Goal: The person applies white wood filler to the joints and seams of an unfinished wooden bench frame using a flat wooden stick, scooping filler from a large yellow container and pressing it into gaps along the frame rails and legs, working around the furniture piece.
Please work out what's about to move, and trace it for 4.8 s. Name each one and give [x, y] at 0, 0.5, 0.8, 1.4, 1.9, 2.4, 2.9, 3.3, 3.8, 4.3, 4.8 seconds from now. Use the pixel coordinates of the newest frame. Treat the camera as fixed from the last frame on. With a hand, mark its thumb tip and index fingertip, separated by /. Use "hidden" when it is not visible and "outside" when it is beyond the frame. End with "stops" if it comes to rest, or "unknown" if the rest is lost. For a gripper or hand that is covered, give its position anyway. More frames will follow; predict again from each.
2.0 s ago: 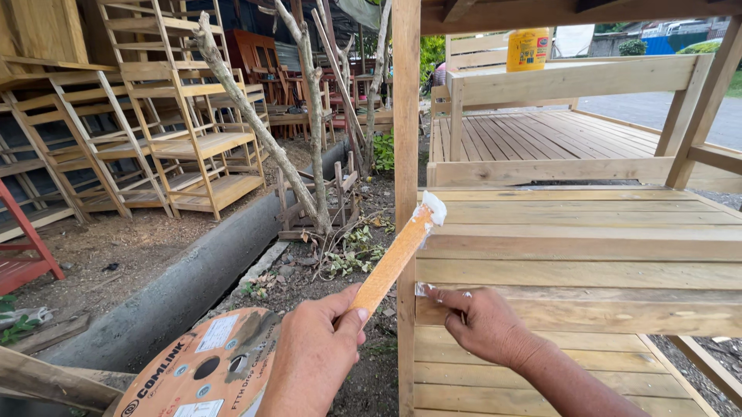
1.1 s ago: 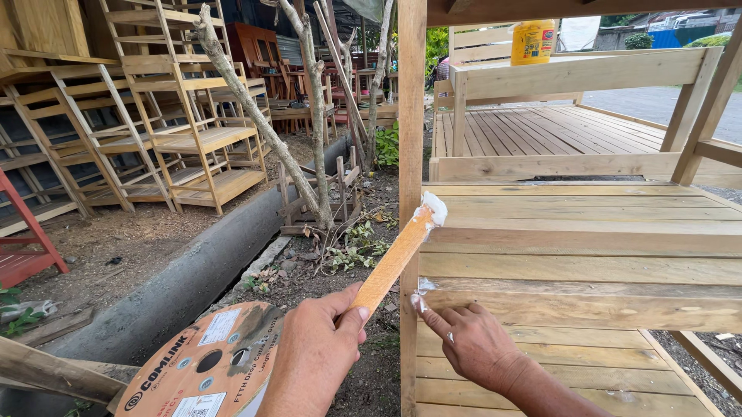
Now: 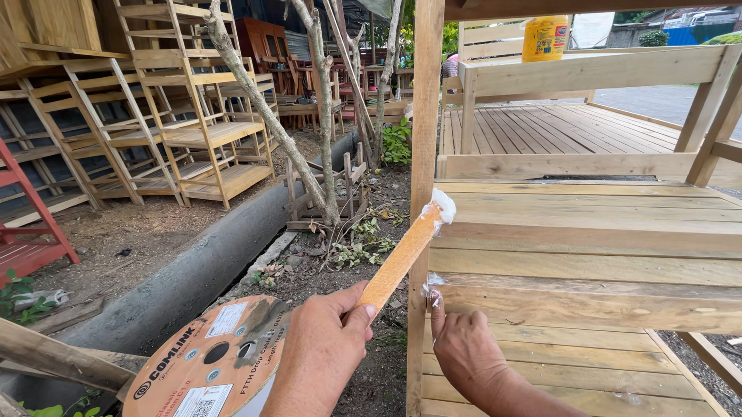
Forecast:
flat wooden stick with white filler on its tip: [397, 261] [408, 267] [399, 282] [390, 299] [390, 288] [397, 286] stops
left hand: [373, 305]/[363, 283] [386, 309]/[378, 290] [377, 326]/[373, 307] [368, 347]/[364, 326] [366, 333]/[360, 314] [372, 329]/[365, 310] [373, 329]/[366, 310] [374, 330]/[368, 312] [379, 329]/[373, 309] [375, 332]/[371, 312] [372, 335]/[369, 314]
right hand: [451, 337]/[440, 294] [453, 325]/[428, 289] [453, 322]/[434, 290] [453, 311]/[439, 267] [453, 327]/[432, 298] [453, 330]/[427, 297] [452, 342]/[436, 310] [452, 344]/[431, 312] [449, 335]/[423, 301] [471, 300]/[454, 274] [467, 296]/[450, 267]

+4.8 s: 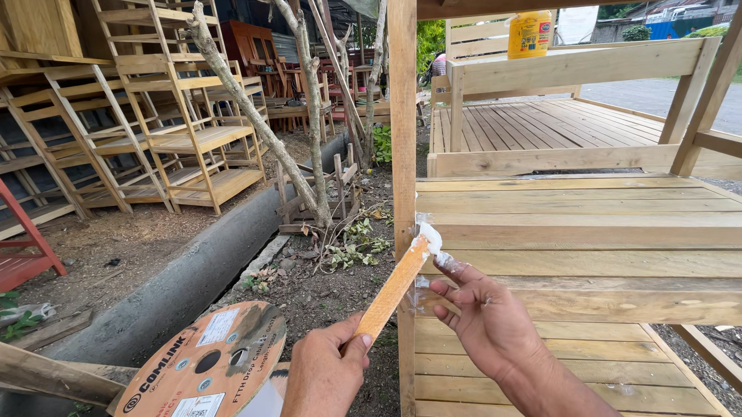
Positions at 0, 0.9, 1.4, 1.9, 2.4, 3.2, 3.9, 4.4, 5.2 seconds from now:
right hand: [457, 295]/[441, 267] [449, 340]/[425, 310] [451, 357]/[432, 314] [453, 345]/[422, 308] [447, 352]/[423, 316] [449, 353]/[419, 319] [447, 335]/[420, 301] [457, 342]/[426, 308] [443, 348]/[412, 315]

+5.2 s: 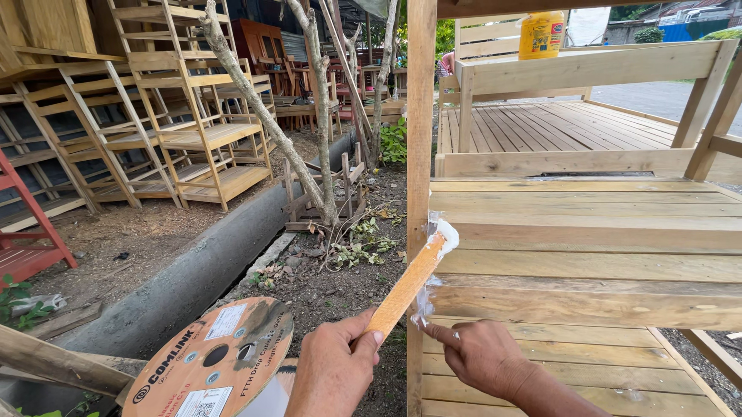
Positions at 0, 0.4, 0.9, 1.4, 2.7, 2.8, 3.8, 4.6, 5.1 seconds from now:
flat wooden stick with white filler on its tip: [405, 288] [408, 288] [399, 305] [400, 311] [398, 402] [397, 407] outside [403, 414] [400, 410]
left hand: [378, 333]/[372, 313] [381, 330]/[374, 308] [370, 349]/[364, 330] [373, 353]/[370, 331] outside outside outside outside outside
right hand: [450, 348]/[419, 314] [458, 324]/[445, 296] [470, 309]/[470, 264] [467, 323]/[462, 290] [452, 399]/[435, 388] [443, 400]/[429, 386] [435, 412]/[419, 389] outside/[420, 407] outside/[422, 394]

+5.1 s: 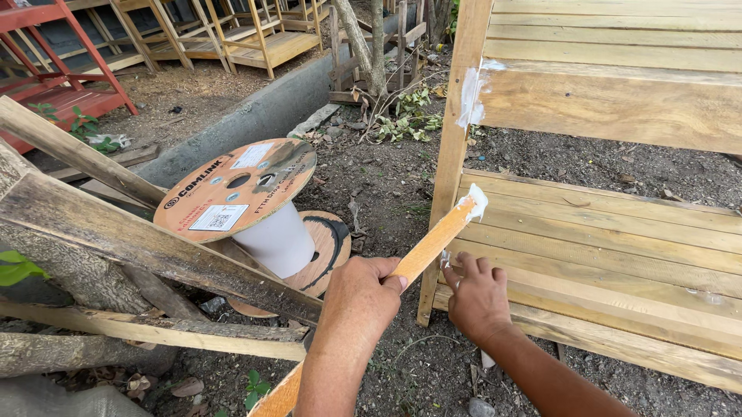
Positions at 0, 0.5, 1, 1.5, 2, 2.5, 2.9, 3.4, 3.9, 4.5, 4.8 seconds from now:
flat wooden stick with white filler on its tip: [416, 257] [418, 258] [422, 258] [420, 259] [422, 266] [399, 283] [393, 284] [393, 287] [389, 293] stops
left hand: [402, 281]/[401, 267] [406, 279]/[408, 264] [411, 281]/[409, 264] [408, 282]/[406, 265] [410, 285]/[409, 269] [384, 302]/[388, 290] [381, 301]/[384, 291] [380, 304]/[381, 292] [377, 306]/[380, 296] stops
right hand: [460, 297]/[446, 264] [467, 300]/[441, 269] [467, 303]/[447, 278] [462, 304]/[445, 274] [467, 306]/[446, 273] [461, 283]/[449, 259] [469, 284]/[459, 263] [458, 304]/[450, 296] [446, 305]/[444, 281] [431, 310]/[445, 276] [427, 315]/[444, 279]

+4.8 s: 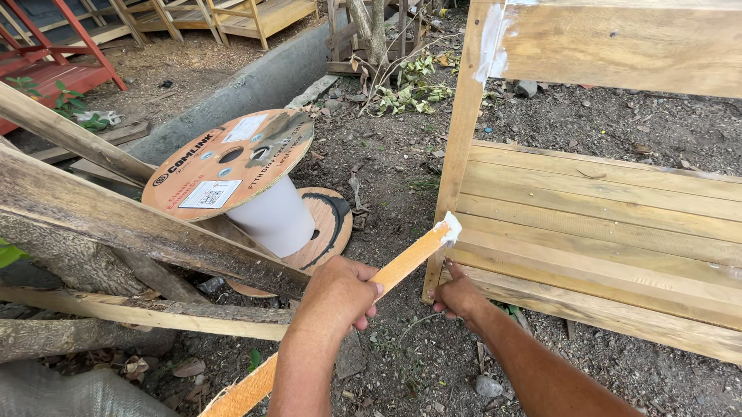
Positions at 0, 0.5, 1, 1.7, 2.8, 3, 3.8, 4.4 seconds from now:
flat wooden stick with white filler on its tip: [391, 271] [394, 272] [399, 270] [398, 272] [397, 270] [396, 270] [397, 275] [392, 286]
right hand: [431, 292]/[449, 256] [432, 306]/[449, 261] [447, 297]/[450, 271] [442, 299]/[449, 258] [436, 301]/[445, 262] [449, 288]/[448, 260] [450, 306]/[446, 274] [473, 308]/[444, 275]

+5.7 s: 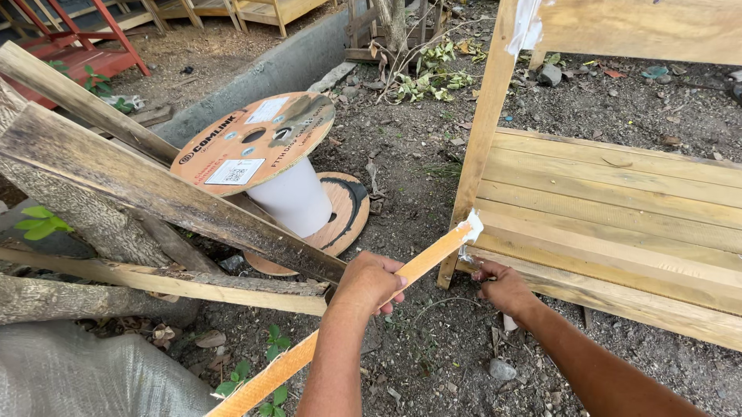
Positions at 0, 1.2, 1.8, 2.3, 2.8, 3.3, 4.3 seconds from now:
flat wooden stick with white filler on its tip: [409, 271] [444, 262] [446, 263] [447, 265] [446, 269] [444, 269] [437, 254]
left hand: [402, 282]/[404, 269] [437, 272]/[443, 261] [439, 273]/[445, 261] [439, 275]/[444, 264] [441, 279]/[445, 267] [438, 278]/[444, 267] [430, 266]/[432, 253]
right hand: [476, 290]/[463, 274] [491, 300]/[465, 264] [492, 296]/[464, 259] [484, 299]/[462, 265] [481, 304]/[462, 272] [483, 309]/[467, 276] [497, 267]/[491, 236]

